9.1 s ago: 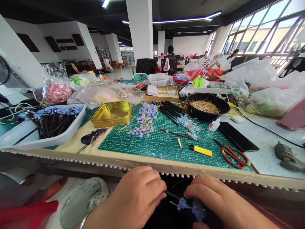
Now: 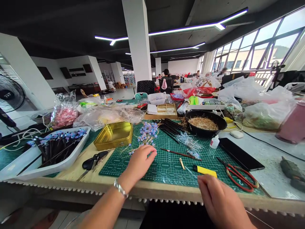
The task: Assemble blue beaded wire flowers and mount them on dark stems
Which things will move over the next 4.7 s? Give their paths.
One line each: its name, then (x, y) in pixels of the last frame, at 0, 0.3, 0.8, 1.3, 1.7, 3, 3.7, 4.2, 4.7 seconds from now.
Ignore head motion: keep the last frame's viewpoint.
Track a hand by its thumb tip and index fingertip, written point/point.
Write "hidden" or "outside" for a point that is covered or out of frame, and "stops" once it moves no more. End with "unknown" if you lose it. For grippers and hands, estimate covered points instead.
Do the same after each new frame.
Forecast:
thin pale wrapping thread: (192, 174) (204, 209) outside outside outside hidden hidden outside hidden
left hand: (158, 154)/(160, 155) (206, 227)/outside outside outside outside outside outside outside outside
right hand: (198, 181)/(197, 184) (218, 221)/(209, 222) outside outside outside unknown

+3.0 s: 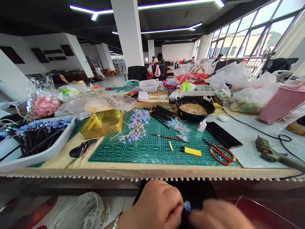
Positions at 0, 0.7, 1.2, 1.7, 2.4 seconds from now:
blue bead flower on wire: (187, 206) (196, 195) (207, 217) (199, 210) (208, 209)
left hand: (175, 211)/(175, 223) (186, 197)/(182, 200) (188, 218)/(187, 221) (182, 212)/(184, 218) (185, 199)/(193, 203)

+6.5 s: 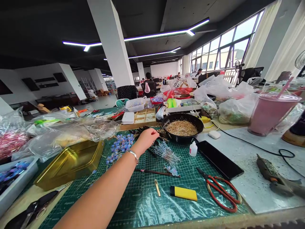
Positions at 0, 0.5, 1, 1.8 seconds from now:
blue bead flower on wire: hidden (221, 215) outside outside
pale blue beaded wire sprig: (161, 138) outside outside outside
left hand: (160, 134)/(159, 134) outside unknown

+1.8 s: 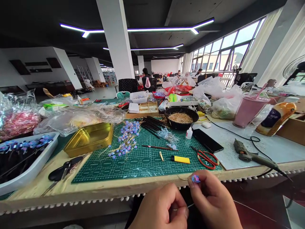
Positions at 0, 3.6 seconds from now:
blue bead flower on wire: (195, 179) (196, 198)
pale blue beaded wire sprig: (190, 206) (194, 195)
left hand: (180, 213)/(179, 215) (178, 201)/(182, 209)
right hand: (190, 181)/(189, 186) (195, 217)/(187, 222)

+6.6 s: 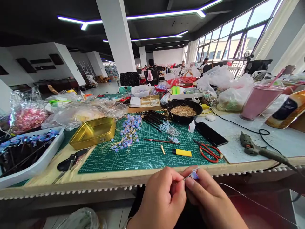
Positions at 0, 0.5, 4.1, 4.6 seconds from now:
blue bead flower on wire: (194, 175) (198, 186) hidden hidden
pale blue beaded wire sprig: (191, 174) (192, 185) hidden hidden
thin pale wrapping thread: (229, 187) (185, 196) hidden hidden
left hand: (178, 182)/(181, 187) (179, 190)/(178, 192) (144, 124)/(145, 121) (144, 124)/(144, 121)
right hand: (184, 187)/(186, 192) (193, 187)/(184, 191) unknown

